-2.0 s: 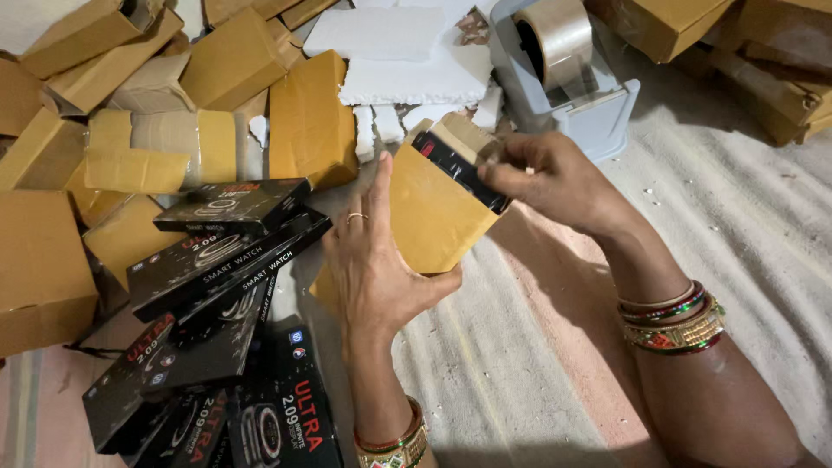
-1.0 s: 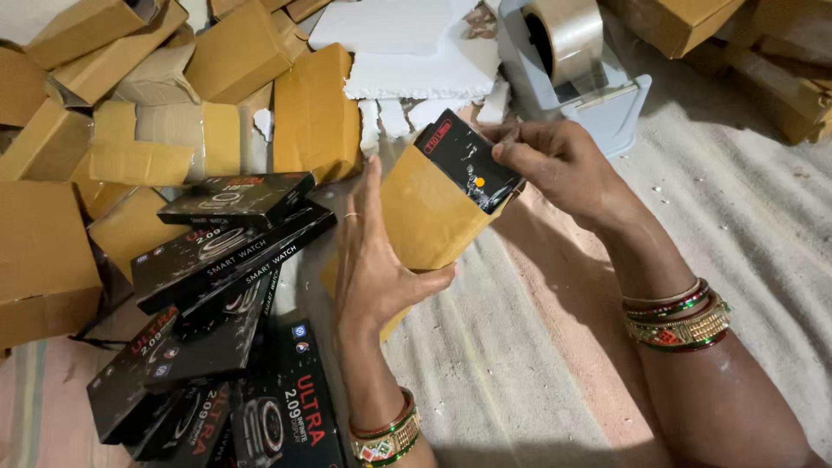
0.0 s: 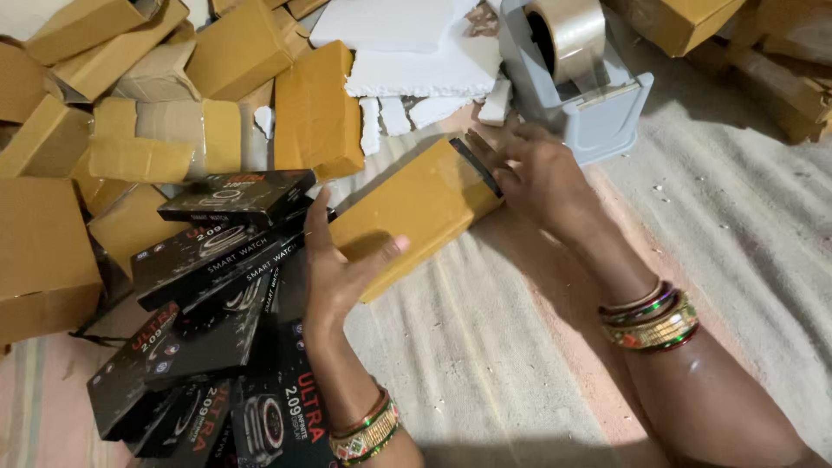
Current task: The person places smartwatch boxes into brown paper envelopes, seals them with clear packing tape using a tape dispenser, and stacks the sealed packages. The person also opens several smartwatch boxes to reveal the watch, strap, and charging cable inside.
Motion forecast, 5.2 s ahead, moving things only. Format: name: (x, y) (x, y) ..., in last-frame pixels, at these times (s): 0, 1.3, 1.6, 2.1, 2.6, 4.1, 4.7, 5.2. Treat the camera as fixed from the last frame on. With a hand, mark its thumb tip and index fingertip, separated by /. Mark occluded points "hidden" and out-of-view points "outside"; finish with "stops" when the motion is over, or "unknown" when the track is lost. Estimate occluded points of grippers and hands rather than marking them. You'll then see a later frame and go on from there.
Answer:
brown paper envelope: (411, 216) (410, 224) (428, 242) (401, 246) (391, 249) (385, 247) (384, 256) (383, 257)
left hand: (401, 242)/(324, 190) (355, 215)/(341, 260) (379, 203)/(319, 206) (501, 228)/(462, 158) (498, 232)/(448, 151) (492, 231)/(473, 183) stops
right hand: (500, 172)/(488, 161) (494, 177)/(492, 147) (511, 170)/(494, 152) (513, 192)/(513, 168) (499, 175)/(509, 175) (560, 113)/(567, 99) (621, 53)/(619, 72) (632, 77)/(632, 103)

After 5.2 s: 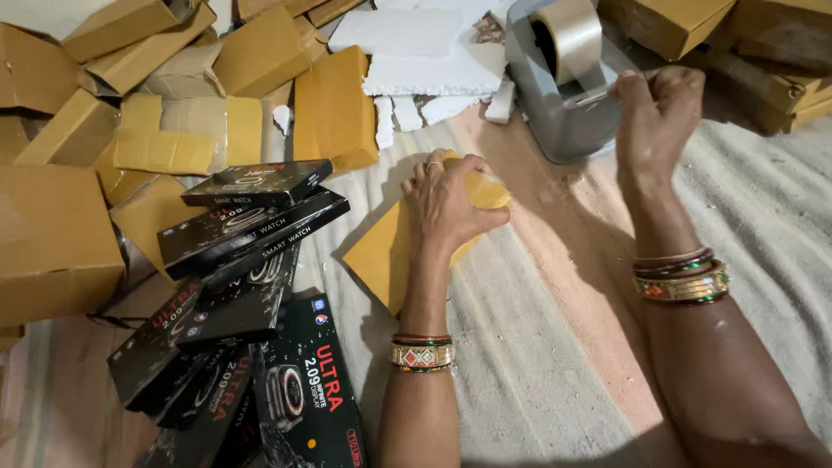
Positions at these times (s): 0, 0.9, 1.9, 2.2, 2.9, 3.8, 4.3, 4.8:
brown paper envelope: (398, 241) (444, 186) (438, 218) (442, 230) (445, 222) stops
strip of clear tape: (598, 83) (608, 96) (446, 130) (431, 143) (438, 135) (425, 140) hidden hidden
left hand: (501, 214)/(482, 169) (470, 144)/(394, 127) (438, 172)/(409, 138) (446, 177)/(429, 138) (413, 139)/(398, 121) (394, 147)/(381, 122) (422, 193)/(377, 184) (392, 183)/(387, 195)
right hand: (625, 75)/(625, 98) (607, 106)/(614, 113) (525, 139)/(526, 133) (455, 161)/(446, 146) (483, 145)/(495, 106) (465, 144)/(453, 132) (502, 149)/(500, 147) (491, 164)/(483, 143)

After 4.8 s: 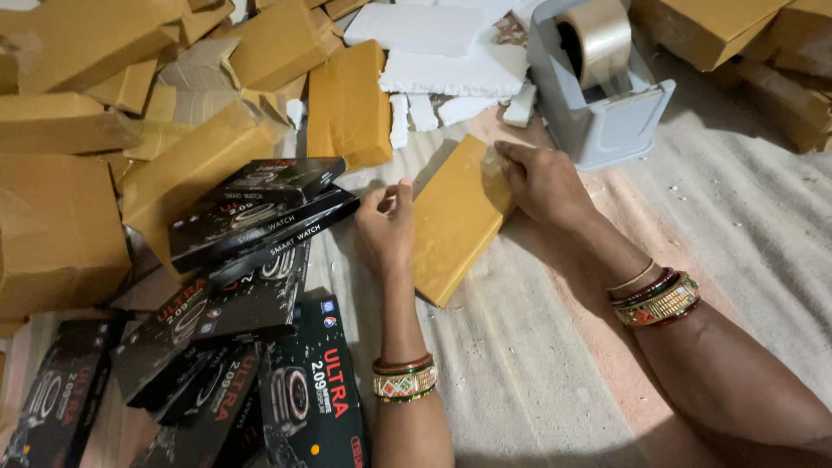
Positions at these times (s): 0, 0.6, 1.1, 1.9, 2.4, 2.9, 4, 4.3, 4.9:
brown paper envelope: (458, 221) (450, 219) (458, 213) (453, 223) (631, 44) hidden hidden hidden hidden
black smartwatch box with white tray: (273, 179) (273, 179) (273, 179) (273, 179) (273, 179) (273, 179) (273, 179) (269, 180) (376, 180)
left hand: (405, 182)/(398, 193) (435, 226)/(415, 216) (429, 185)/(418, 197) (385, 197)/(365, 200) (347, 178)/(342, 179) (365, 183)/(356, 179) (347, 187)/(351, 186) (294, 196)/(324, 184) (443, 189)/(469, 225)
right hand: (508, 166)/(500, 143) (511, 163)/(509, 145) (498, 163)/(500, 141) (497, 168)/(522, 140) (749, 31)/(735, 38) (786, 6)/outside (712, 38)/(762, 1) (716, 45)/(760, 18) (535, 121)/(546, 115)

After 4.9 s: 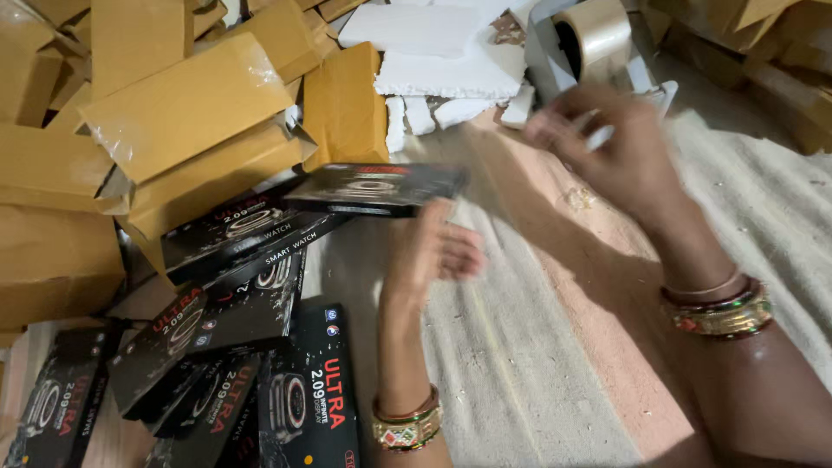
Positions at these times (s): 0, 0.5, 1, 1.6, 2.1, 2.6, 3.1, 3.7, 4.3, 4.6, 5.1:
black smartwatch box with white tray: (374, 189) (402, 208) (465, 202) (463, 188) (446, 199) (448, 198) (460, 200) (449, 194) (449, 193) (478, 180) (474, 206)
left hand: (444, 196)/(470, 232) (400, 243)/(406, 265) (443, 215)/(444, 203) (452, 202)/(440, 159) (413, 184)/(431, 162) (418, 177)/(433, 161) (452, 192)/(451, 157) (427, 194)/(433, 164) (393, 196)/(432, 173) (438, 211)/(441, 212) (494, 222)/(446, 142)
right hand: (536, 128)/(547, 121) (443, 268)/(431, 175) (487, 244)/(491, 176) (495, 224)/(496, 166) (474, 228)/(468, 179) (488, 218)/(462, 175) (475, 228)/(480, 164) (527, 266)/(490, 150) (497, 222)/(502, 182) (525, 174)/(517, 139) (506, 195)/(492, 157)

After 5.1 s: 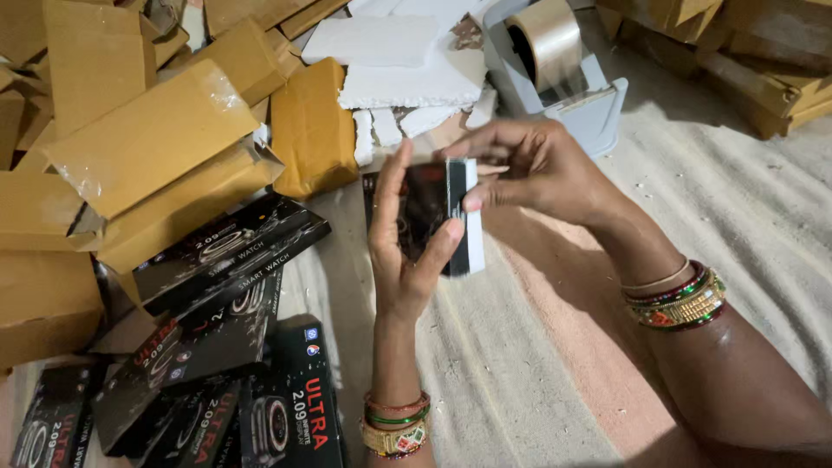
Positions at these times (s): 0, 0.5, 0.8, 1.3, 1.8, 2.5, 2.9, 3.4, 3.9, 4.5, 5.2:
black smartwatch box with white tray: (426, 216) (427, 217) (431, 219) (447, 198) (432, 177) (396, 190) (402, 205) stops
white paper leaflet: hidden hidden hidden hidden hidden (404, 204) (404, 204) (404, 204) (434, 148) (449, 137) (449, 137)
black watch strap and white charging cable: hidden hidden hidden hidden hidden (442, 215) (442, 215) (442, 215) (442, 215) (435, 220) (461, 139)
left hand: (452, 229)/(405, 151) (384, 224)/(361, 173) (357, 219)/(315, 165) (486, 269)/(442, 181) (435, 226)/(424, 192) (339, 188)/(329, 197) (342, 202)/(338, 208) (345, 200)/(340, 202) (348, 203)/(344, 207) stops
right hand: (468, 199)/(452, 162) (471, 190)/(449, 155) (511, 183)/(484, 160) (506, 170)/(485, 155) (496, 159)/(482, 151) (487, 188)/(480, 173) (474, 171)/(475, 153) (457, 185)/(452, 179) (484, 158)/(484, 154) (462, 240)/(465, 203) (485, 159)/(490, 145)

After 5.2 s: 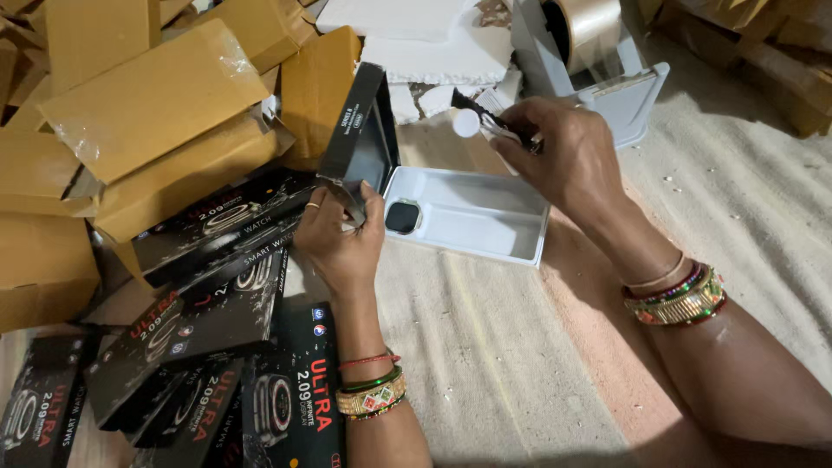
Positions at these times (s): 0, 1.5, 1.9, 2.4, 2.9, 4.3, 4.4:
black watch strap and white charging cable: (486, 121) (498, 150) stops
smartwatch body: (402, 217) (402, 217) (402, 217) (401, 232) (473, 140) (561, 134) (558, 137)
right hand: (503, 145)/(508, 130) (431, 240)/(419, 224) (447, 229)/(422, 215) (424, 244)/(413, 225) (490, 138)/(496, 113) (602, 52)/(512, 97) (590, 62)/(505, 96)

